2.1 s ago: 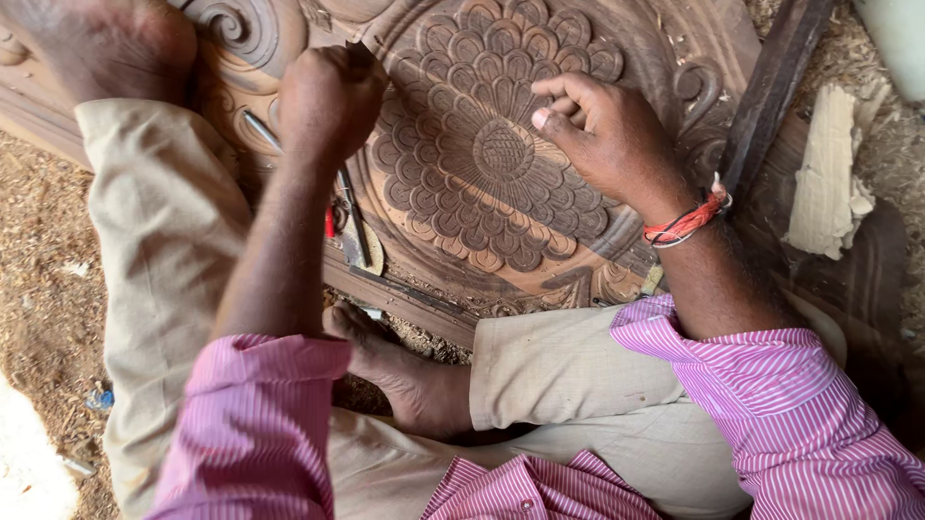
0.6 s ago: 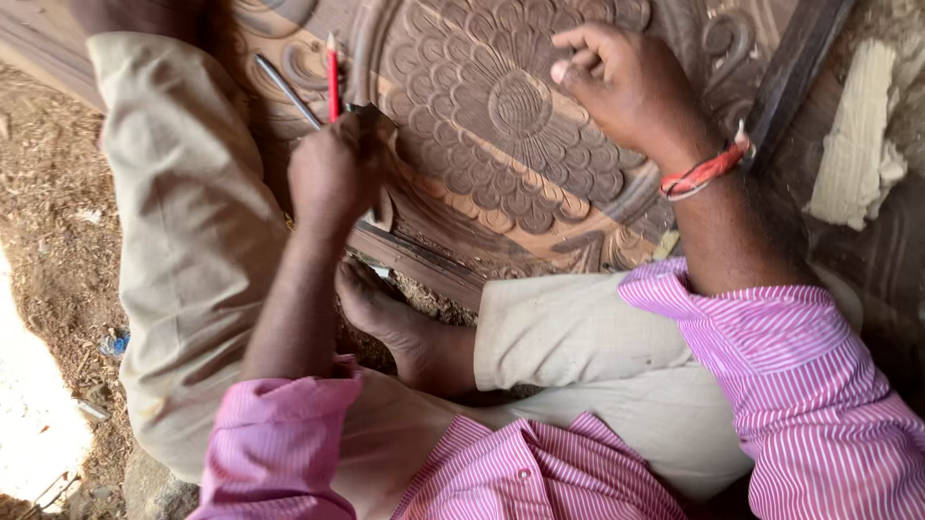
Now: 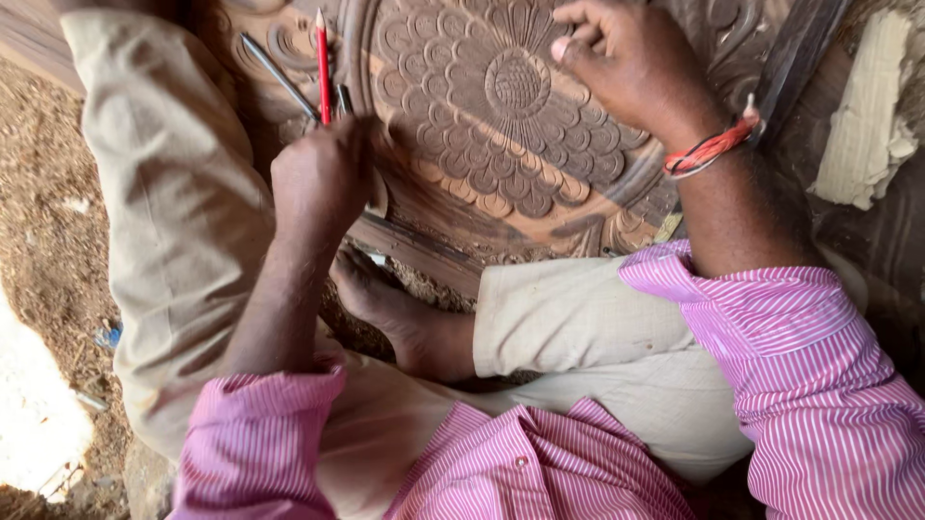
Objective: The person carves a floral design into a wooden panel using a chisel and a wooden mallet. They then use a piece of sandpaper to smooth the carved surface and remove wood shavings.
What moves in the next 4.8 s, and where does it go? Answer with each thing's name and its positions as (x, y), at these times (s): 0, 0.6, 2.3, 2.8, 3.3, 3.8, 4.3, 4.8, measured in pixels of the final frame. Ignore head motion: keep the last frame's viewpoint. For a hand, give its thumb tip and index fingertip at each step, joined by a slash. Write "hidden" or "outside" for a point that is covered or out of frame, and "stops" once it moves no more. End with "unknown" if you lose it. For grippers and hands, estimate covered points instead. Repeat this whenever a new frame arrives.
dark wooden mallet bar: (795, 61) (795, 61) (795, 61) (795, 61) (795, 61) (718, 66) (735, 75) (726, 84)
thin dark metal chisel: (416, 238) (416, 238) (416, 238) (416, 238) (416, 238) (409, 267) (403, 293) (403, 281)
wedge-shaped sandpaper disc piece: (370, 134) (390, 150) (435, 185) (422, 196) (495, 186) (505, 200) stops
left hand: (370, 133)/(362, 131) (406, 158)/(412, 183) (419, 206)/(415, 203) (420, 196)/(413, 190) (498, 213)/(465, 191) (392, 259)/(399, 247) (410, 253)/(406, 239) (414, 235)/(410, 213)
right hand: (558, 45)/(564, 16) (557, 33)/(583, 46) unknown

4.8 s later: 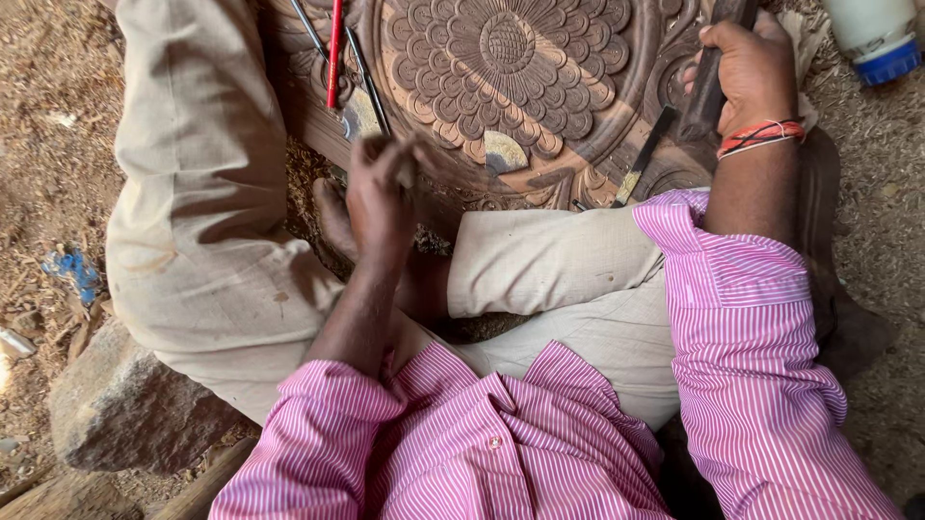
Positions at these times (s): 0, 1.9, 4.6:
dark wooden mallet bar: (717, 65) (205, 139) (450, 59)
thin dark metal chisel: (410, 162) (393, 116) (423, 153)
left hand: (409, 160)/(410, 137) (403, 116)/(392, 106) (446, 142)/(447, 137)
right hand: (710, 30)/(717, 10) (385, 91)/(340, 78) (516, 117)/(524, 57)

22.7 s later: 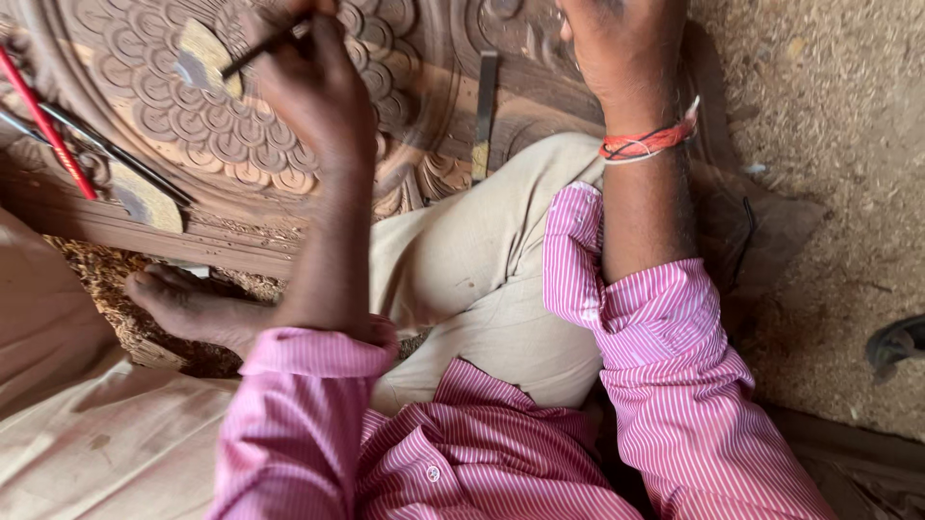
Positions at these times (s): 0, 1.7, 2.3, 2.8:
thin dark metal chisel: (267, 45) hidden hidden (480, 28)

